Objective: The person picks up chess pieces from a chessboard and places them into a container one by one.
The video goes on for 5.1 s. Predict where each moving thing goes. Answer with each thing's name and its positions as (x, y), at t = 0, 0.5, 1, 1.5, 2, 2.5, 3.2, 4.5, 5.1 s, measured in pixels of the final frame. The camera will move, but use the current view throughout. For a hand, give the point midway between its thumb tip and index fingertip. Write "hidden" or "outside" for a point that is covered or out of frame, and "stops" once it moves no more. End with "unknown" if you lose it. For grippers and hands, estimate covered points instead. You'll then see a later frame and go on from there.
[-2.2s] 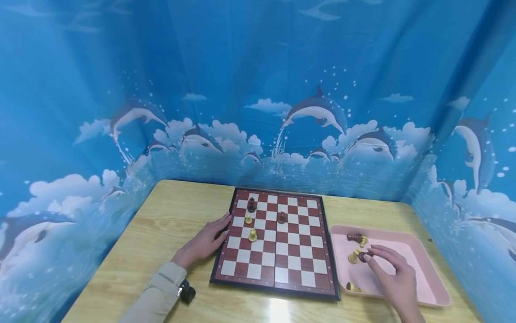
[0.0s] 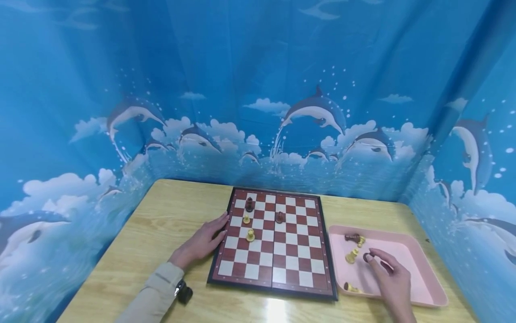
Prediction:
dark brown chess piece: (368, 257) (339, 264) stops
cream chess rook: (250, 235) (250, 235) (250, 235) (250, 235) (250, 235) (250, 235) (250, 238) (312, 250) (326, 248)
right hand: (370, 253) (368, 252) (366, 254) (348, 250) (295, 238) (258, 236) (246, 240) (313, 248) (329, 247)

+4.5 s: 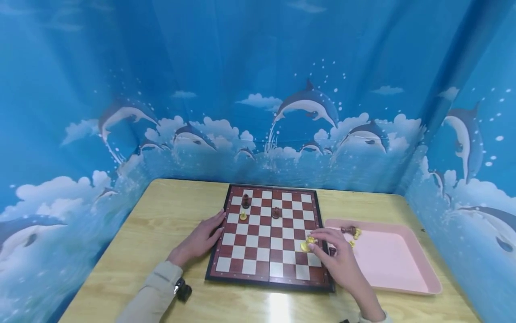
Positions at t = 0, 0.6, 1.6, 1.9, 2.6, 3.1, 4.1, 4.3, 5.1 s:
cream chess rook: (307, 244) (321, 242) (335, 235) (338, 234) (356, 237) (361, 236) (374, 238) stops
right hand: (307, 242) (324, 240) (338, 232) (341, 232) (360, 234) (366, 237) (368, 232) (364, 232) (318, 217)

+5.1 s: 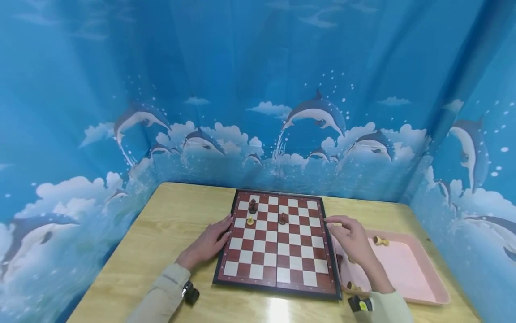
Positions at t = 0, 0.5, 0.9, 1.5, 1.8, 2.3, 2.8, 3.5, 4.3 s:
dark brown chess piece: (283, 218) (283, 218) (283, 219) (284, 215) (293, 222) (319, 238) (332, 243) (343, 241) (364, 243)
right hand: (326, 222) (291, 210) (279, 217) (279, 214) (289, 219) (319, 233) (331, 236) (345, 236) (366, 237)

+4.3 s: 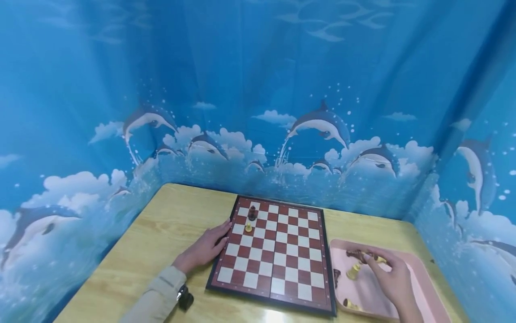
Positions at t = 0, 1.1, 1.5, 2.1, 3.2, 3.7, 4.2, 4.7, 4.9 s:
dark brown chess piece: (362, 257) (373, 268) stops
cream chess pawn: (248, 228) (248, 228) (248, 228) (248, 228) (248, 226) (246, 232) (264, 219) (290, 238) (300, 243)
right hand: (365, 252) (378, 261) (361, 250) (294, 227) (248, 226) (244, 230) (263, 217) (289, 235) (299, 241)

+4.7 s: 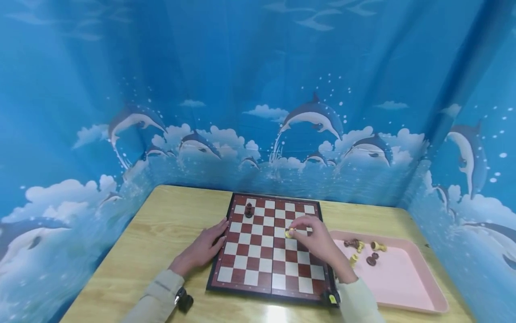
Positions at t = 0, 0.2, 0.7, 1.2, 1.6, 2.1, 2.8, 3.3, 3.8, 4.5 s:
cream chess pawn: (289, 233) (299, 238) (313, 247) (321, 249) (322, 249) (330, 247) (343, 244) (356, 244) (368, 247) (356, 256)
right hand: (287, 231) (298, 236) (312, 243) (321, 245) (322, 246) (331, 243) (345, 240) (356, 242) (367, 243) (370, 247)

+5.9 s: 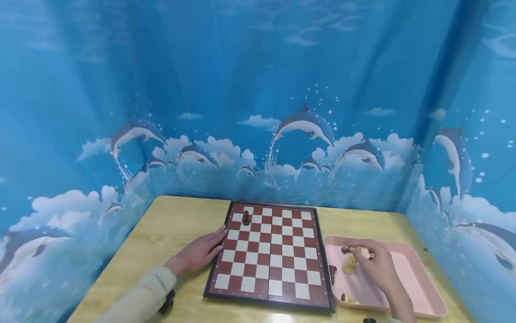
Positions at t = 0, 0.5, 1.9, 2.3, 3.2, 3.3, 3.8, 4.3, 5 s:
tall dark brown chess piece: (246, 217) (246, 217) (246, 217) (246, 217) (249, 210) (251, 210) (265, 209) (290, 214) (324, 233)
right hand: (349, 246) (329, 249) (254, 215) (244, 215) (247, 211) (248, 210) (263, 207) (287, 211) (322, 232)

